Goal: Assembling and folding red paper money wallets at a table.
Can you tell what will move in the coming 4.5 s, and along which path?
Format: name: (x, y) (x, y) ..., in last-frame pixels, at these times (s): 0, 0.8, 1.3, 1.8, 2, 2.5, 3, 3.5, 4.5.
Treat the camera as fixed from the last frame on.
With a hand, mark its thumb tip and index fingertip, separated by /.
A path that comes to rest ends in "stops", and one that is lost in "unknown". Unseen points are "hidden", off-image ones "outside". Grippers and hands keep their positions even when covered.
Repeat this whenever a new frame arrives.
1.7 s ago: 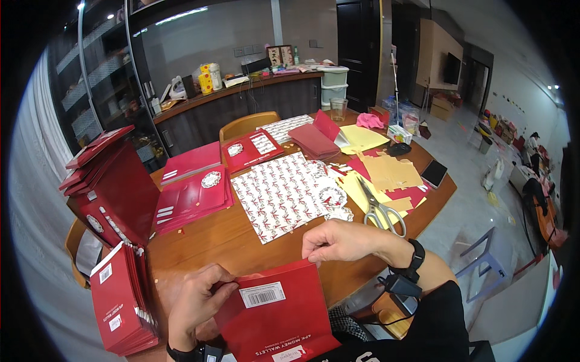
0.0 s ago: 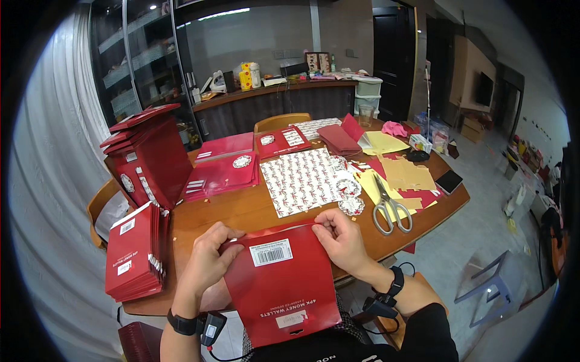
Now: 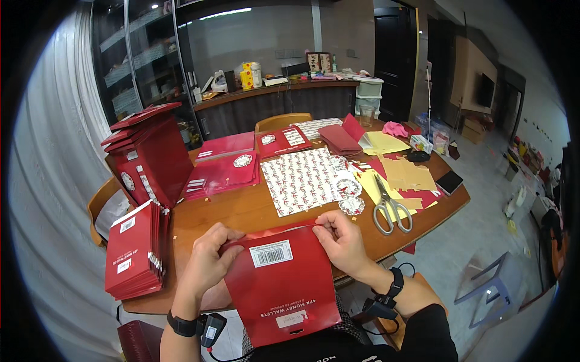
red money wallet package: (281, 284) (281, 319) (277, 312) (283, 318) (282, 322) stops
left hand: (239, 249)/(240, 237) (234, 311)/(232, 303) (226, 314)/(227, 307) (263, 320)/(262, 314) (269, 318)/(269, 314) (274, 318)/(274, 311) (271, 314)/(270, 309) stops
right hand: (315, 230)/(320, 223) (305, 292)/(310, 287) (297, 305)/(302, 300) (303, 311)/(306, 303) (302, 313)/(306, 306) (302, 316)/(304, 303) (300, 314)/(300, 304) stops

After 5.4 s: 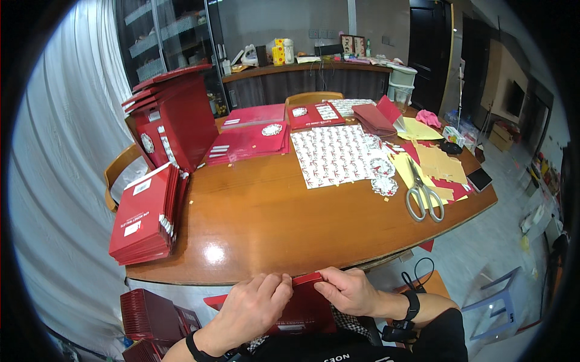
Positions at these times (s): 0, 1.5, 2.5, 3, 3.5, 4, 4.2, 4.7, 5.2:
red money wallet package: (299, 310) (302, 275) (301, 274) (308, 274) stops
left hand: (286, 297)/(286, 282) (254, 235)/(254, 223) (266, 230)/(267, 221) (261, 242)/(263, 226) (258, 244)/(246, 225) (254, 245)/(248, 229) (254, 245)/(248, 230) (257, 245)/(249, 229) (259, 246)/(249, 231)
right hand: (317, 288)/(315, 277) (359, 221)/(349, 215) (297, 218)/(300, 221) (300, 221)/(303, 223) (299, 220)/(299, 222) (297, 223)/(298, 227) (297, 223)/(299, 227) (300, 226)/(295, 224) (297, 229)/(298, 226)

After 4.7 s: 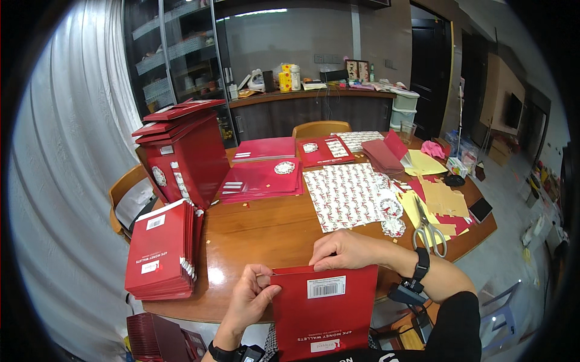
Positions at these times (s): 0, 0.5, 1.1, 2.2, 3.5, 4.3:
red money wallet package: (324, 314) (324, 315) (325, 316) (326, 319) (311, 319) (310, 276)
left hand: (277, 287)/(269, 273) (279, 288)/(270, 275) (282, 287)/(276, 269) (284, 287)/(283, 274) (259, 284)/(256, 279) (243, 223)/(245, 218)
right hand: (318, 271)/(313, 268) (315, 273)/(315, 269) (312, 277)/(316, 271) (304, 282)/(312, 274) (341, 276)/(339, 269) (334, 216)/(330, 205)

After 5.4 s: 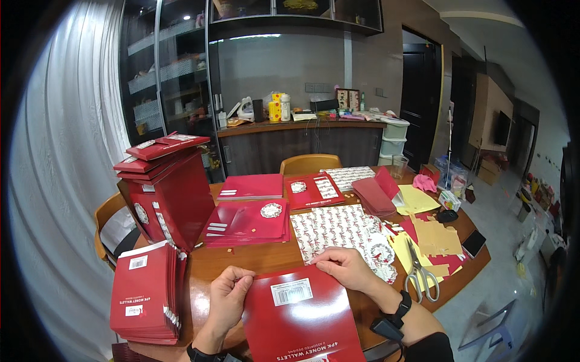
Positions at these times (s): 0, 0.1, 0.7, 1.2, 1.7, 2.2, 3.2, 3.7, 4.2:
red money wallet package: (300, 321) (300, 322) (301, 323) (302, 328) (302, 333) (301, 330) (294, 320) (280, 322) (278, 322)
left hand: (249, 277)/(252, 276) (250, 279)/(253, 279) (253, 282)/(255, 282) (260, 293)/(256, 291) (261, 299)/(256, 299) (258, 297)/(252, 296) (240, 285)/(234, 284) (206, 348)/(195, 353) outside
right hand: (318, 265)/(313, 263) (319, 268)/(314, 265) (318, 276)/(316, 270) (321, 281)/(321, 278) (323, 286)/(323, 283) (330, 288)/(326, 276) (328, 278)/(342, 281) (340, 305)/(341, 295) (336, 338)/(332, 327)

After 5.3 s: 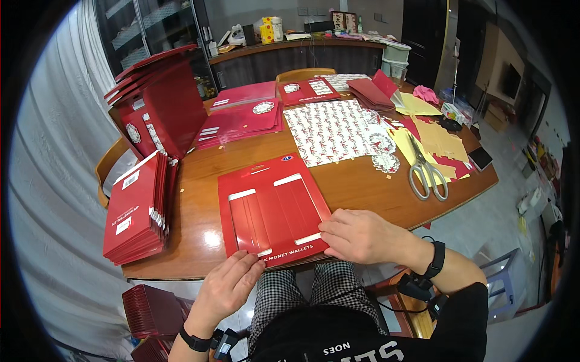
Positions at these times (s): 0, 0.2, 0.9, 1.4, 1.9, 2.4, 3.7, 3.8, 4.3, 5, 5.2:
red money wallet package: (274, 213) (275, 209) (256, 189) (289, 271) (301, 299) (301, 309) (301, 312) (302, 312) (305, 306) (304, 309) (301, 312)
left hand: (258, 274)/(259, 263) (258, 268)/(257, 261) (185, 190)/(185, 179) (234, 196)/(241, 198) (260, 262)/(256, 247) (262, 282)/(258, 269) (261, 286)/(258, 283) (264, 285)/(266, 276) (276, 284)/(286, 269) (275, 285)/(281, 273) (256, 281)/(250, 278)
right hand: (333, 249)/(336, 239) (331, 246)/(337, 238) (343, 149)/(351, 149) (321, 177)/(325, 183) (337, 247)/(341, 235) (340, 264)/(342, 251) (335, 273)/(327, 262) (337, 275)/(324, 264) (352, 248)/(349, 255) (341, 271)/(332, 256) (346, 272)/(338, 260)

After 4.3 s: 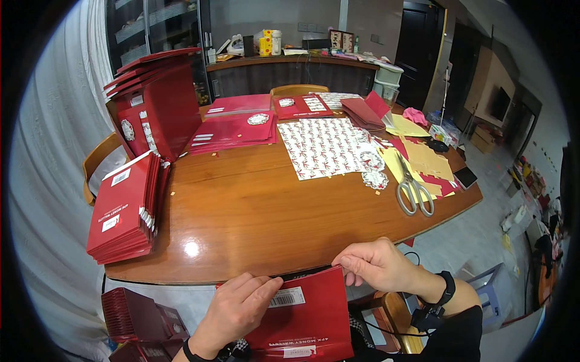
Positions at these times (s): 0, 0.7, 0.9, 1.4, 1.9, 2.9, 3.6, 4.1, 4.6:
red money wallet package: (296, 319) (295, 321) (293, 324) (290, 328) (285, 314) stops
left hand: (266, 296)/(278, 281) (265, 297)/(272, 285) (246, 293)/(239, 289) (226, 282)/(251, 289) (219, 293)/(244, 296) (245, 322)/(256, 320) (254, 319)/(263, 317) (254, 320)/(260, 314) (273, 339)/(273, 318)
right hand: (343, 262)/(339, 269) (331, 284)/(323, 269) (337, 285)/(330, 273) (347, 287)/(341, 280) (360, 298)/(361, 290) (335, 316)/(332, 307) (321, 326)/(313, 311) (318, 323)/(311, 311) (314, 329)/(308, 317)

